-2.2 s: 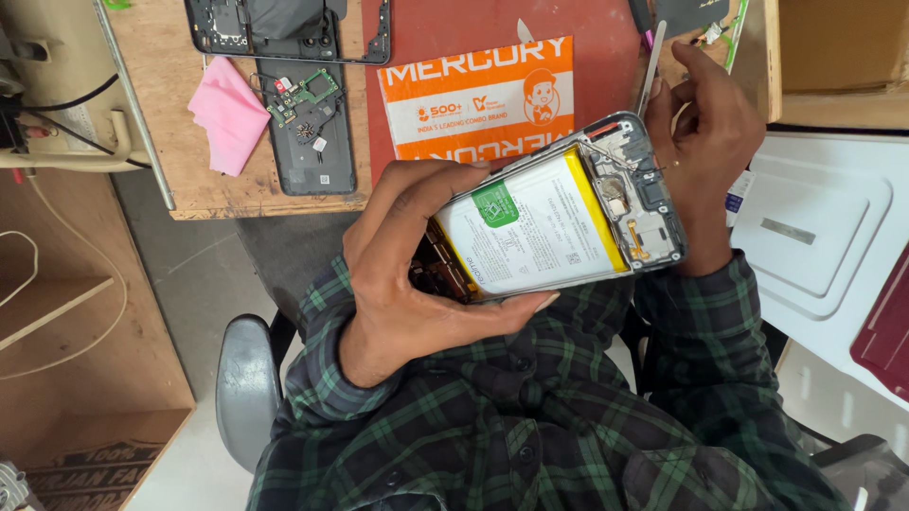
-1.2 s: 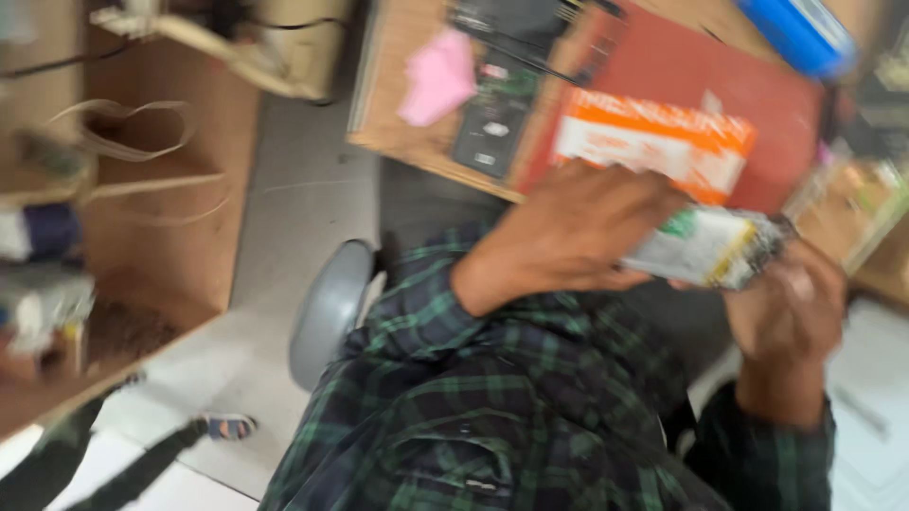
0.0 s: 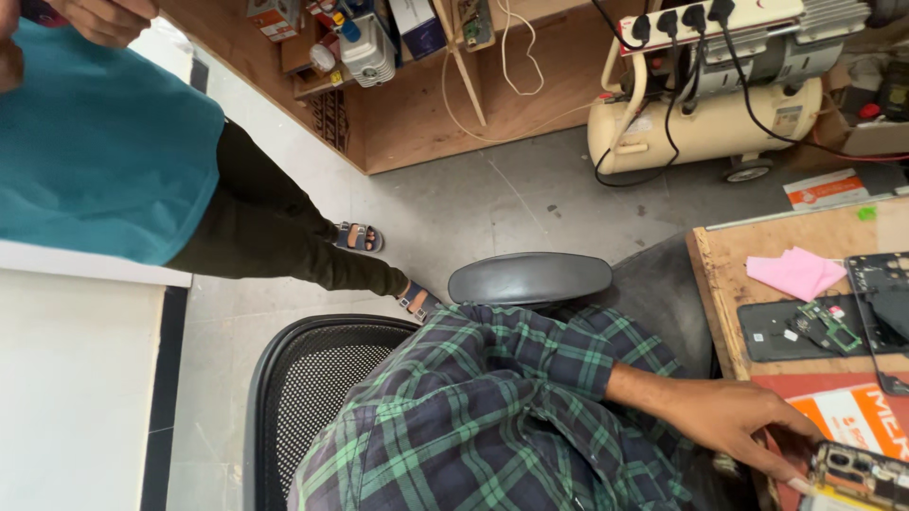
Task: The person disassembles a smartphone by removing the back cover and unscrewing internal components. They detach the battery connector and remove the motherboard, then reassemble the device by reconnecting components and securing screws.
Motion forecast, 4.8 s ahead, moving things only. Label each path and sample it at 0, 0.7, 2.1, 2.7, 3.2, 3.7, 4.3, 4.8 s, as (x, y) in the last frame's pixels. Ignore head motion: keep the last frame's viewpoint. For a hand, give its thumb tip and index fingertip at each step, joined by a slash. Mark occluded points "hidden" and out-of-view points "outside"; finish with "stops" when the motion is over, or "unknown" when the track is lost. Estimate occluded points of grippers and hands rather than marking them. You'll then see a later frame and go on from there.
opened smartphone with exposed battery: (856, 490) (839, 439) (844, 456) (856, 446) (858, 447) (854, 453) (836, 437) (825, 433)
tablet with red and black back: hidden (22, 121) (22, 121) (22, 121) (207, 58) (389, 69) (466, 107) (524, 122)
left hand: (795, 482)/(825, 455) (792, 425)/(790, 406) (806, 438)/(805, 422) (233, 71)/outside (229, 76)/(218, 51) (451, 102)/(451, 85) (516, 125)/(532, 111) (575, 169)/(565, 122)
right hand: (776, 461)/(805, 442) (796, 458)/(817, 431) (841, 469)/(859, 444) (846, 463)/(867, 436) (845, 463)/(869, 448) (836, 469)/(863, 450) (818, 461)/(847, 447) (814, 453)/(839, 439)

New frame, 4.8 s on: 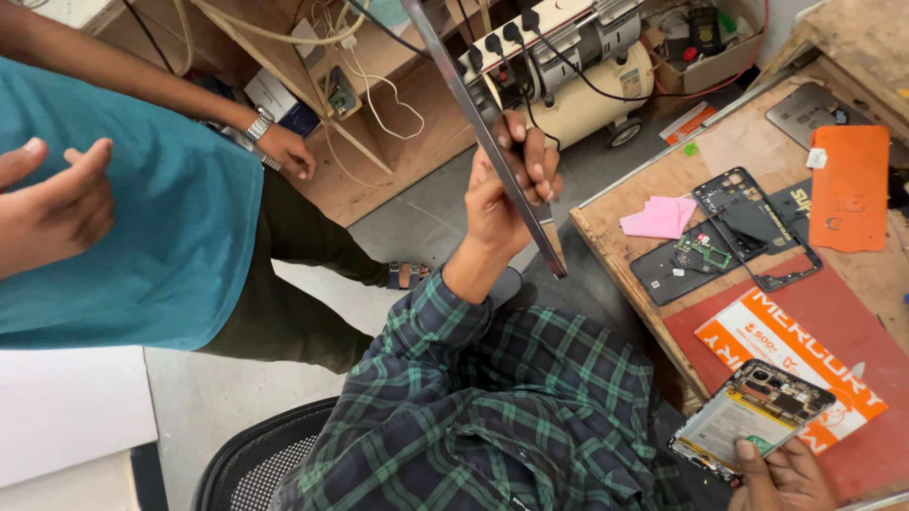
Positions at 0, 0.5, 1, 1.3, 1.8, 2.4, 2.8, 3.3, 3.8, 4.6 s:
tablet with red and black back: (483, 131) (510, 134) (520, 135) (566, 147) (574, 151) (574, 170) (577, 167) (567, 174) (566, 173) (571, 211)
left hand: (524, 170)/(515, 135) (510, 165)/(528, 145) (519, 168)/(532, 154) (517, 150)/(515, 154) (528, 162)/(482, 159) (495, 185)/(487, 172) (499, 186)/(491, 173) (494, 188)/(490, 177) (487, 184)/(485, 175) (495, 193)/(486, 198)

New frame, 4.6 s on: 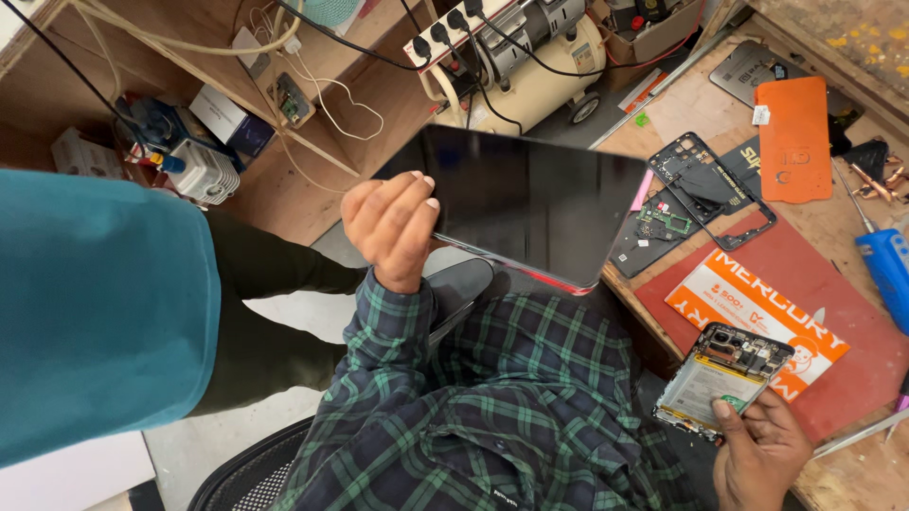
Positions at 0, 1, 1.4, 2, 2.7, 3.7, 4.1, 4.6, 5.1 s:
tablet with red and black back: (508, 203) (481, 126) (463, 136) (434, 153) (435, 134) (443, 125) (470, 133) (485, 133) (488, 134)
left hand: (439, 192)/(432, 198) (470, 158)/(526, 150) (463, 148)/(508, 141) (433, 144)/(474, 148) (436, 143)/(471, 139) (448, 157)/(483, 147) (473, 174)/(441, 96) (488, 184)/(449, 95) (490, 188)/(452, 96)

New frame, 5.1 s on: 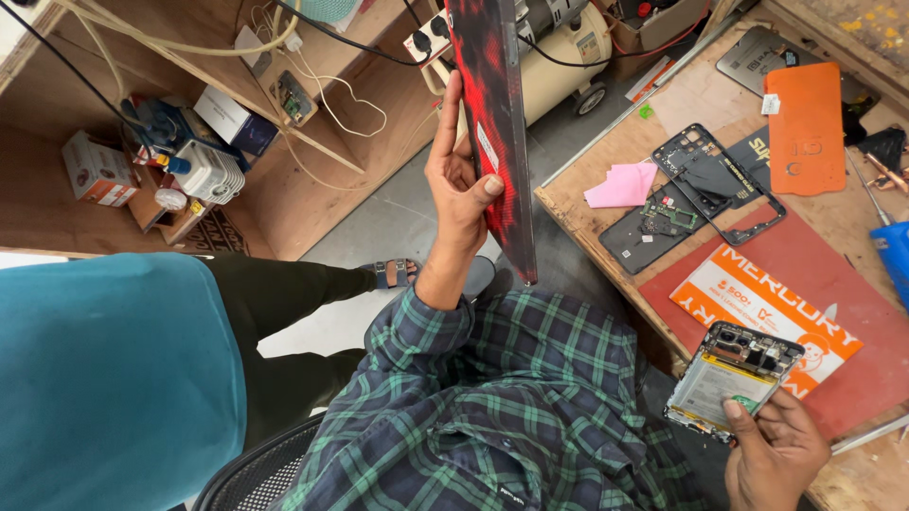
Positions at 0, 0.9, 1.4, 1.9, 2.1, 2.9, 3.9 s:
tablet with red and black back: (496, 121) (483, 127) (450, 121) (454, 121) (445, 122) (460, 138) (464, 146)
left hand: (498, 179)/(457, 81) (482, 186)/(453, 90) (456, 140)/(497, 147) (463, 142)/(503, 150) (445, 158)/(491, 139) (454, 184)/(462, 98) (462, 190)/(475, 106)

